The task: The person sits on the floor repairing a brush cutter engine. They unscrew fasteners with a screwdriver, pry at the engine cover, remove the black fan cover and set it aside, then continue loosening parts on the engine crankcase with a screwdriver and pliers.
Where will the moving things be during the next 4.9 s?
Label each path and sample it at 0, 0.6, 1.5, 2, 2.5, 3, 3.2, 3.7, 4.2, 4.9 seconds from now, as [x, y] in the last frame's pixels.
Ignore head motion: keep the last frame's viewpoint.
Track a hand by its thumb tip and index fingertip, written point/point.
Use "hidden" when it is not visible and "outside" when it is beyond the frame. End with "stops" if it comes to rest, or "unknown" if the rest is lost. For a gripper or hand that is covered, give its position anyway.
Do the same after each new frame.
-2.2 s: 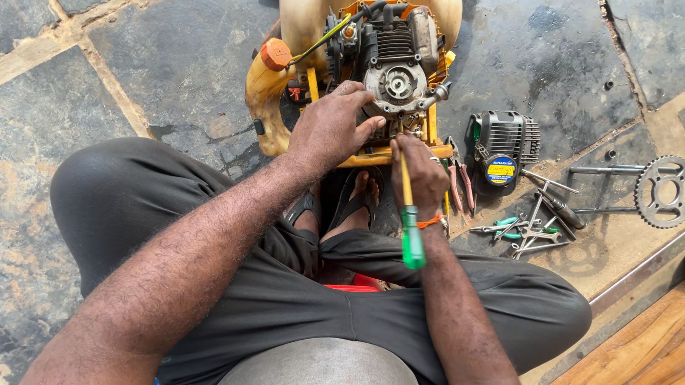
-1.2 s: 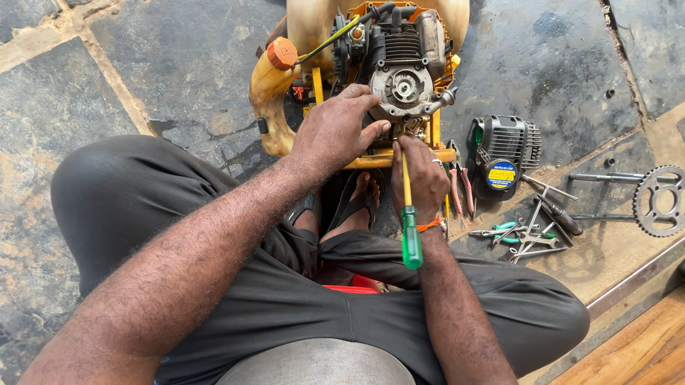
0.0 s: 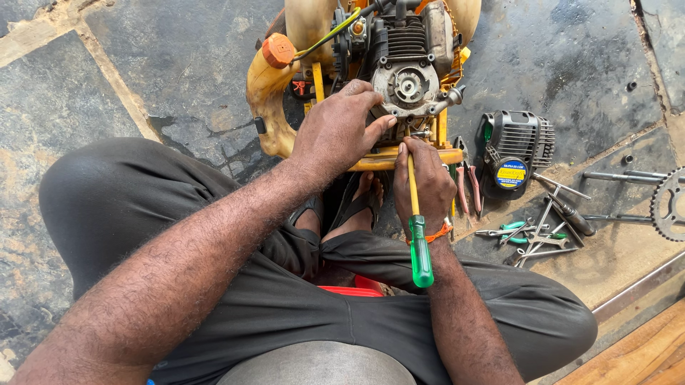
green-handled screwdriver with yellow shaft: [415, 209] [420, 200] [414, 205] [410, 206] [426, 211] [414, 202] [417, 200] [430, 207] [408, 202] [408, 203]

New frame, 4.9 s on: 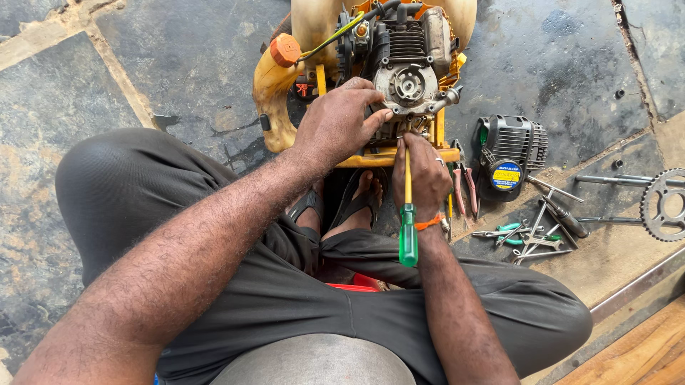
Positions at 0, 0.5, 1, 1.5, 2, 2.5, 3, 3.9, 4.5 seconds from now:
green-handled screwdriver with yellow shaft: [408, 198] [427, 204] [443, 203] [419, 192] [417, 195] [423, 196] [420, 192] [423, 199] [420, 201]

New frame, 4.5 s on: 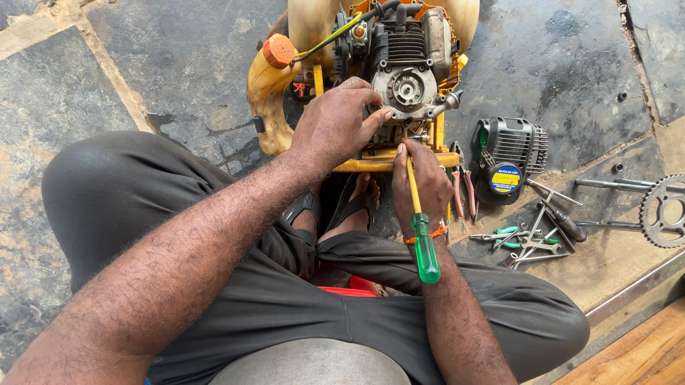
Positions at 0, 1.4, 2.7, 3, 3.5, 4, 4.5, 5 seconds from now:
green-handled screwdriver with yellow shaft: [417, 207] [420, 214] [419, 209] [402, 209] [420, 211] [402, 202] [414, 210] [406, 203]
left hand: [391, 114]/[378, 107] [386, 129]/[377, 104] [388, 121]/[377, 106] stops

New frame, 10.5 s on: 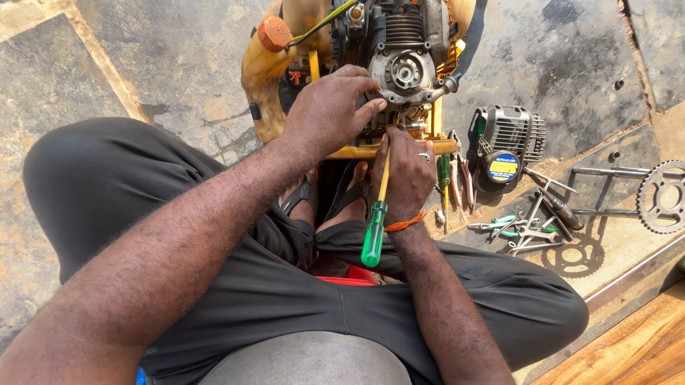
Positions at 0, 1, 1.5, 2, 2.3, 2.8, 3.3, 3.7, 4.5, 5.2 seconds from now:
green-handled screwdriver with yellow shaft: [382, 196] [402, 192] [394, 195] [401, 197] [401, 194] [417, 194] [392, 195] [400, 191] [402, 202] [380, 197]
right hand: [386, 137]/[391, 129] [395, 134]/[398, 126] [391, 135]/[395, 125] [395, 136]/[398, 127] [396, 136]/[398, 127] [400, 135]/[402, 128] [390, 136]/[393, 128] [394, 135]/[396, 126] [393, 143]/[395, 132] [387, 136]/[391, 127]

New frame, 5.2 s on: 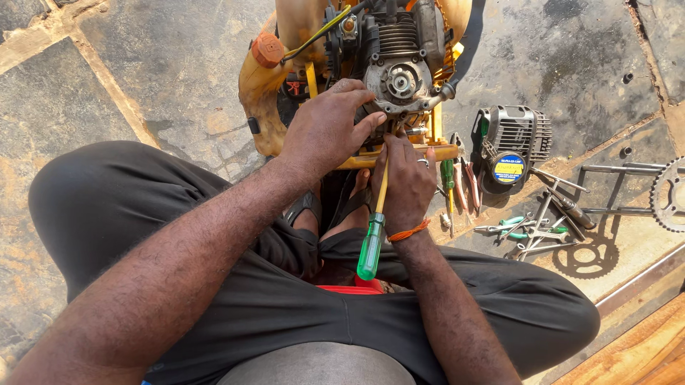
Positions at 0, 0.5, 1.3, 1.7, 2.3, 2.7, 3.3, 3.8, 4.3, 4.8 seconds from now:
green-handled screwdriver with yellow shaft: [380, 206] [400, 206] [396, 196] [396, 203] [394, 205] [391, 200] [394, 209] [403, 206] [387, 203] [401, 203]

